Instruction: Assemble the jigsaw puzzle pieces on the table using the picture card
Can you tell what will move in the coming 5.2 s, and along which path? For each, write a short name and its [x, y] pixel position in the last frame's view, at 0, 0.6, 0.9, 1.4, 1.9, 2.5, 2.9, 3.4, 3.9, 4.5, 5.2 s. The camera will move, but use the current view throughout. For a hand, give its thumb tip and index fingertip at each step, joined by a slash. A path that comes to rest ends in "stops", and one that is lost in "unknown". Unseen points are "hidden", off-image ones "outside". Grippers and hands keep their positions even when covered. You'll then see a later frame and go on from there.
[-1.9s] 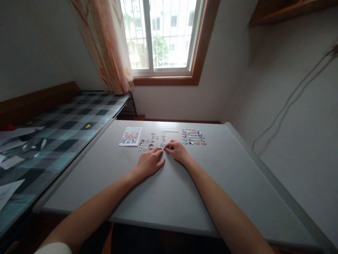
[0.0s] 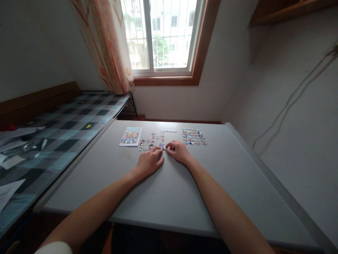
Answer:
left hand: [163, 158]/[163, 152] [162, 157]/[163, 151] [163, 157]/[162, 154] [163, 158]/[164, 153] [163, 159]/[163, 154] [163, 159]/[163, 153] [163, 159]/[163, 153] [157, 150]/[157, 147] [149, 144]/[148, 142] [151, 145]/[149, 144] [151, 145]/[150, 144]

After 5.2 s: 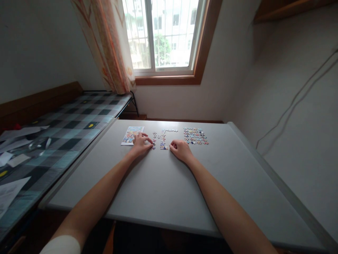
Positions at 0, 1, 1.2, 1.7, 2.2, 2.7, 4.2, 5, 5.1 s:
dark jigsaw puzzle piece: [153, 144] [167, 148] [168, 148] [166, 148] [174, 143] [169, 147] [172, 144] [174, 147] [174, 146]
left hand: [152, 145]/[152, 143] [167, 148]/[164, 149] [167, 149]/[164, 150] [165, 151]/[164, 150] [163, 153]/[164, 151] [165, 158]/[165, 153] [166, 159]/[167, 155] [168, 161]/[170, 156] [168, 161]/[170, 156]
right hand: [171, 146]/[171, 148] [171, 145]/[170, 147] [170, 142]/[169, 144] [165, 152]/[164, 151] [176, 144]/[173, 145] [172, 147]/[168, 147] [175, 143]/[173, 143] [178, 147]/[174, 146] [177, 147]/[174, 146]

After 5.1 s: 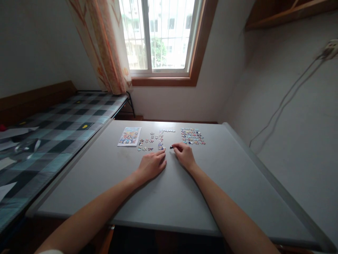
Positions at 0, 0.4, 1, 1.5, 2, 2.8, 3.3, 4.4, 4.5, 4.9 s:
right hand: [175, 148]/[172, 147] [174, 148]/[170, 147] [171, 151]/[167, 149] [171, 152]/[167, 149] [170, 153]/[165, 149] [169, 153]/[164, 150] [171, 151]/[166, 148] stops

